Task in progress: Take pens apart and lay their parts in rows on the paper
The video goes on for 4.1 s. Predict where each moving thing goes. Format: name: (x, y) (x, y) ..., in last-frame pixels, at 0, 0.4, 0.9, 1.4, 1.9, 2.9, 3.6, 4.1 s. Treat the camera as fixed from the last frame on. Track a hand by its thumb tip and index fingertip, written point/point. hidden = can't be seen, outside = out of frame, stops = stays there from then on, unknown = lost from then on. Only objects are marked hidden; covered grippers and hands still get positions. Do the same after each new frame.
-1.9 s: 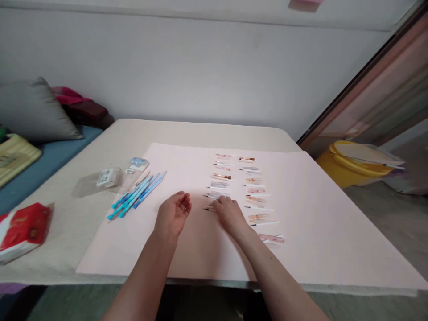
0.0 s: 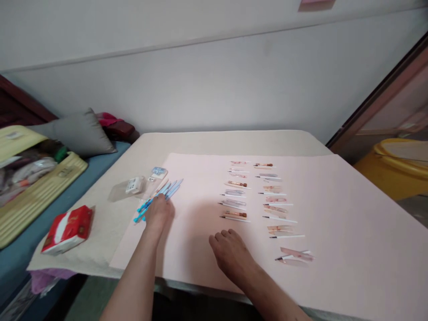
light blue pen front barrel: (177, 185) (177, 185) (175, 187) (186, 181) (205, 194) (209, 200) stops
blue pen rear barrel: hidden hidden hidden (191, 203) (223, 222) (226, 229) stops
left hand: (168, 201)/(167, 201) (167, 202)/(166, 203) (167, 206)/(167, 207) (190, 198)/(188, 201) (207, 197)/(211, 194) (211, 199)/(211, 197) (209, 198)/(211, 197) (207, 196)/(206, 197)
right hand: (221, 247)/(215, 248) (222, 248)/(215, 250) (219, 250)/(213, 251) (214, 234)/(209, 232) (222, 215)/(216, 219) (221, 217)/(220, 226) stops

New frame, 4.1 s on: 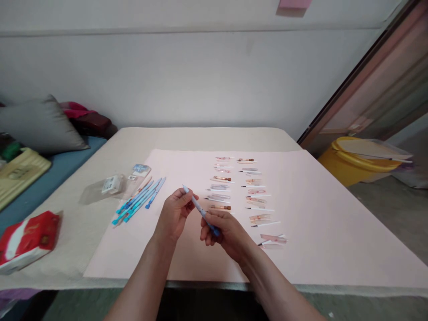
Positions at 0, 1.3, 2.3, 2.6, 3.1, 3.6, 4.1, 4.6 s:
light blue pen front barrel: (191, 197) (196, 199) (196, 200) (199, 198) (192, 197) (182, 194) (174, 193) (193, 200)
blue pen rear barrel: (211, 226) (212, 234) (214, 235) (217, 232) (217, 235) (220, 239) (221, 238) (221, 225)
white pen refill with dark tip: hidden hidden hidden hidden (201, 208) (195, 207) (187, 201) (204, 211)
left hand: (192, 192)/(191, 193) (200, 197)/(197, 201) (200, 197)/(198, 199) (200, 198)/(202, 195) (196, 194)/(195, 196) (186, 189)/(184, 194) (177, 187)/(175, 190) (196, 194)/(195, 198)

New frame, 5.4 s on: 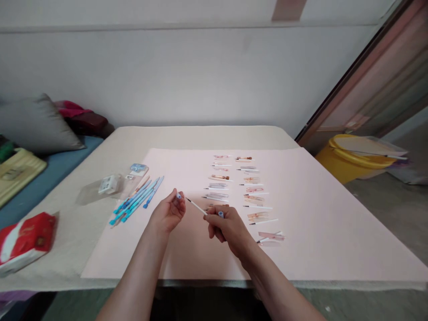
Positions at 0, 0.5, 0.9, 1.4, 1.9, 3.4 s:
light blue pen front barrel: (179, 197) (178, 197) (183, 197) (202, 203) (203, 205) (219, 229)
blue pen rear barrel: (221, 215) (221, 214) (222, 213) (223, 212) (224, 211) (221, 203)
left hand: (177, 190)/(179, 191) (178, 190)/(179, 192) (181, 191)/(183, 193) (204, 201)/(202, 200) (208, 205)/(205, 206) (193, 200)/(192, 198)
right hand: (207, 217)/(208, 221) (208, 215)/(208, 219) (208, 214)/(207, 218) (214, 208)/(214, 217) (215, 213)/(211, 216) (227, 211)/(221, 207)

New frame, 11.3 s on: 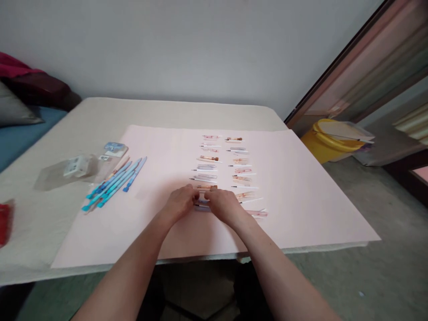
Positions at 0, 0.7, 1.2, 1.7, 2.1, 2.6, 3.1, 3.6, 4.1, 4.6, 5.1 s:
blue pen rear barrel: (204, 202) (209, 193) (214, 190) (208, 189) (204, 188) (210, 189) stops
left hand: (194, 199)/(197, 202) (192, 193)/(195, 195) (191, 183)/(191, 179) (188, 182)/(188, 178) (187, 181)/(188, 178) (190, 183)/(189, 179) (192, 183)/(191, 181) (193, 186)/(192, 182) (203, 192)/(201, 190) (197, 193)/(201, 192) (196, 195)/(201, 193)
right hand: (211, 199)/(207, 201) (215, 196)/(215, 198) (213, 185)/(214, 187) (209, 191)/(207, 186) (206, 195)/(203, 191) (209, 190)/(207, 188) (210, 190)/(208, 188) (209, 190)/(208, 189) (209, 191)/(207, 189) (210, 191)/(205, 189) (211, 194)/(204, 191)

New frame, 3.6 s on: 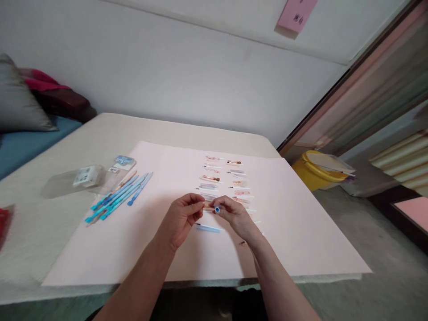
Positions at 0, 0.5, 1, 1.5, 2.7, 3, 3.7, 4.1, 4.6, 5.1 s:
blue pen rear barrel: (217, 210) (216, 208) (216, 209) (215, 210) (219, 214) (218, 213) (221, 204) (227, 199) (217, 214) (212, 218)
left hand: (204, 204)/(203, 200) (212, 211)/(210, 209) (205, 212)/(209, 211) (203, 213)/(208, 212) (205, 214)/(208, 210) (204, 214)/(208, 210) (201, 208)/(202, 206) (192, 201)/(193, 199) stops
right hand: (216, 210)/(216, 208) (216, 210)/(213, 208) (216, 210)/(211, 208) (216, 213)/(210, 210) (217, 213)/(216, 211) (217, 213)/(215, 211) (220, 209)/(219, 206) (226, 204)/(227, 203) (227, 218)/(222, 219) (221, 215)/(218, 215)

